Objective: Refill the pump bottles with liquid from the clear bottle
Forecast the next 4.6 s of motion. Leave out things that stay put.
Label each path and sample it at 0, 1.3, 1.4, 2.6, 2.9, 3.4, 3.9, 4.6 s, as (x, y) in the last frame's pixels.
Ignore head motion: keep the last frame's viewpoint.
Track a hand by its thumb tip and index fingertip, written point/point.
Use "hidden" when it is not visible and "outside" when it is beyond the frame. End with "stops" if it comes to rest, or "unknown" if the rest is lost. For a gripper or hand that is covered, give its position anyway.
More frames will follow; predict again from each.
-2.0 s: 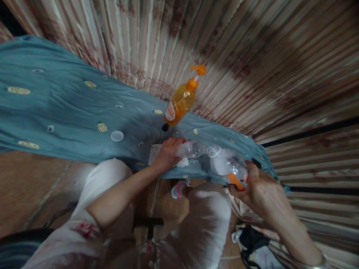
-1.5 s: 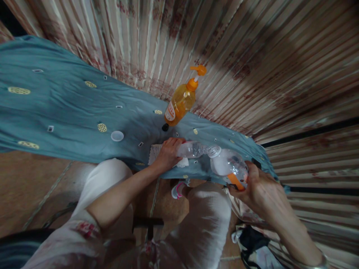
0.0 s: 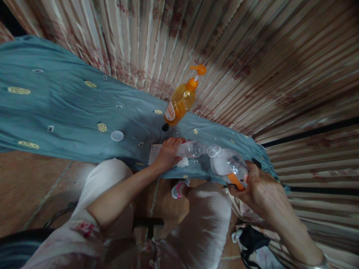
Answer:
large clear bottle with orange label: (231, 167) (231, 167) (231, 167) (231, 167) (231, 167) (231, 167) (230, 167) (218, 164)
right hand: (235, 179)/(242, 165) (234, 180)/(242, 166) (235, 179)/(242, 166) (234, 179)/(243, 166) (235, 179)/(243, 165) (235, 179)/(243, 166) (235, 179)/(243, 165) (212, 174)/(225, 161)

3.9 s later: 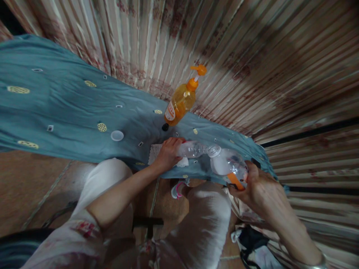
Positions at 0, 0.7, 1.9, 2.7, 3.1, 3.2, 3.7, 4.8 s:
large clear bottle with orange label: (230, 167) (217, 164) (214, 146) (205, 139) (203, 135) (204, 137) (206, 148) (156, 169)
small clear bottle with pink label: (188, 149) (185, 144) (177, 139) (175, 138) stops
left hand: (179, 154)/(185, 144) (180, 152)/(181, 138) (178, 149)/(174, 133) (177, 148)/(172, 133) (177, 148)/(171, 129) (177, 149)/(170, 127) (175, 149)/(168, 125) (171, 188)/(145, 147)
right hand: (235, 179)/(243, 165) (212, 174)/(225, 162) (200, 153)/(211, 148) (192, 142)/(204, 139) (189, 140)/(201, 137) (190, 142)/(202, 139) (191, 156)/(204, 147) (145, 188)/(162, 156)

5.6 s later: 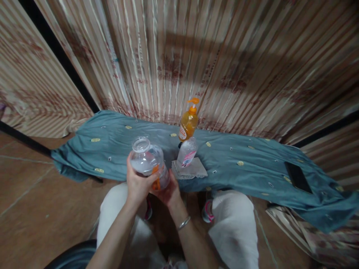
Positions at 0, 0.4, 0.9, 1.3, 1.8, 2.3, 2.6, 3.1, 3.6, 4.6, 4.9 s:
large clear bottle with orange label: (150, 166) (156, 146) (166, 134) (165, 138) stops
black pump cap: (180, 145) (180, 145) (180, 145) (180, 145) (180, 145) (185, 142) (189, 140) (197, 135) (194, 138) stops
left hand: (162, 168)/(137, 151) (166, 151)/(148, 135) (174, 141)/(161, 127) (174, 146)/(156, 127) (162, 143)/(143, 126) (187, 167)/(185, 148) (190, 168)/(182, 146) (191, 157)/(186, 143) stops
right hand: (170, 168)/(155, 169) (160, 183)/(155, 187) (204, 173)/(202, 176) (204, 146)/(204, 146) (188, 136)/(184, 141) unknown

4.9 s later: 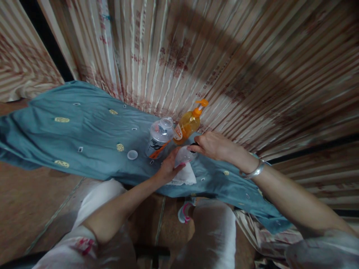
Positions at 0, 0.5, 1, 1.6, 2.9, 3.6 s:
black pump cap: (194, 145) (195, 147) (194, 146) (192, 147) (181, 140) (196, 137)
left hand: (185, 164)/(184, 148) (185, 164)/(184, 149) (185, 164)/(184, 148) (184, 164)/(182, 148) (182, 163)/(174, 145) (197, 168)/(188, 148)
right hand: (190, 149)/(198, 146) (191, 152)/(190, 142) (191, 150)/(198, 148) (190, 150)/(195, 149) (183, 164)/(184, 161) (191, 157)/(184, 154)

